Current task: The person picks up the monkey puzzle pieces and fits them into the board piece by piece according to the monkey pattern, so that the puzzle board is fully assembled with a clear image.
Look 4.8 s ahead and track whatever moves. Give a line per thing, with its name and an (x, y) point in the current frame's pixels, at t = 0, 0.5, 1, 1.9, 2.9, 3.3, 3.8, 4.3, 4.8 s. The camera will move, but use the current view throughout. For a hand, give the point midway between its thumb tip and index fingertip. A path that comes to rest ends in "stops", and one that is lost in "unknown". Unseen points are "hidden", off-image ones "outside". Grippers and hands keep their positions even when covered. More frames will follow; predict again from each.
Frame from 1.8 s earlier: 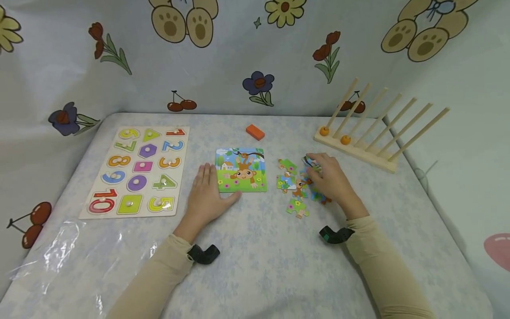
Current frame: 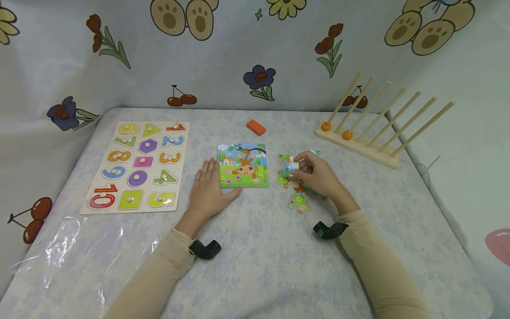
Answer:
blue sky puzzle piece: (291, 168) (289, 158) (288, 154) (287, 155) (282, 150) (277, 146) (263, 146) (239, 150) (226, 152)
right hand: (296, 167) (295, 154) (293, 148) (290, 144) (285, 143) (279, 139) (264, 140) (243, 146) (230, 147)

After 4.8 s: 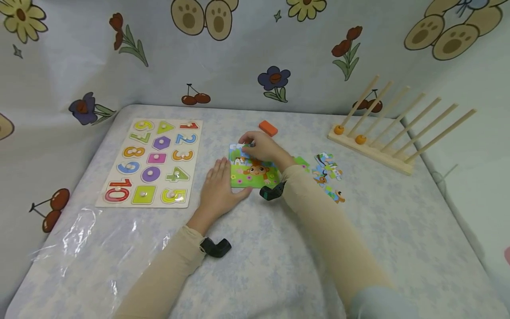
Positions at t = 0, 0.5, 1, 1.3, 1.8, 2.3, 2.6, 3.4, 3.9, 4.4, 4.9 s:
right hand: (243, 147) (241, 150) (244, 153) (244, 153) (244, 152) (244, 151) (261, 142) (305, 145) (307, 157) (304, 163) (303, 161)

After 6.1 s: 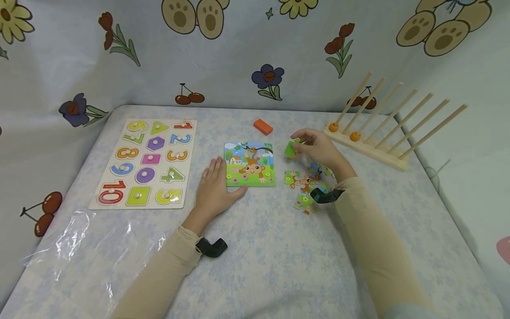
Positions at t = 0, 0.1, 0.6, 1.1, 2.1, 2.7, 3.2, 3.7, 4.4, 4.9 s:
green grass puzzle piece: (292, 149) (291, 149) (286, 156) (281, 153) (276, 150) (274, 151) (271, 152) (270, 151) (267, 155) (267, 157)
right hand: (295, 141) (294, 142) (290, 148) (284, 144) (282, 138) (280, 138) (279, 139) (276, 140) (269, 141) (266, 143)

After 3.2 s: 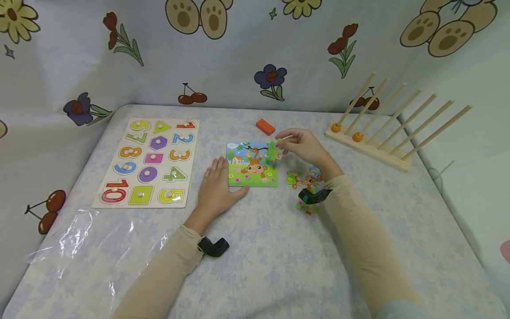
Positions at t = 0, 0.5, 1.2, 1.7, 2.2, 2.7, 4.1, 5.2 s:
green grass puzzle piece: (273, 152) (273, 151) (270, 155) (269, 157) (265, 162) (259, 166) (261, 173) (256, 177)
right hand: (282, 140) (279, 140) (271, 141) (268, 143) (261, 151) (251, 160) (257, 171) (256, 176)

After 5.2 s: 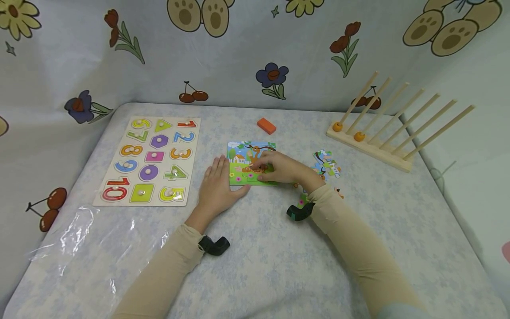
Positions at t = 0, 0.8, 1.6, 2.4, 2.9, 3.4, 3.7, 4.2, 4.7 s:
green flower puzzle piece: (294, 178) (294, 178) (294, 178) (295, 178) (298, 179) (295, 161) (296, 157) (291, 157) (281, 159)
right hand: (257, 175) (278, 158) (299, 164) (296, 176) (299, 175) (300, 159) (299, 155) (293, 153) (283, 153)

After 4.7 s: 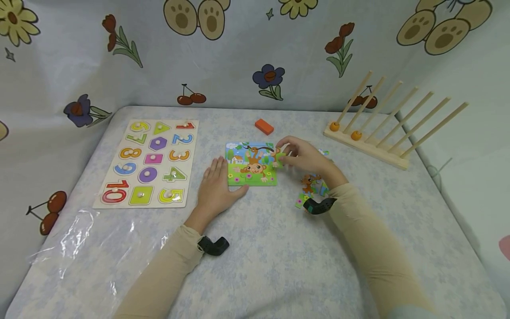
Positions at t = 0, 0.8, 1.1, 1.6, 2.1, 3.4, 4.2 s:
green flower puzzle piece: (278, 159) (269, 172) stops
right hand: (280, 153) (270, 167) (268, 168) (267, 169) stops

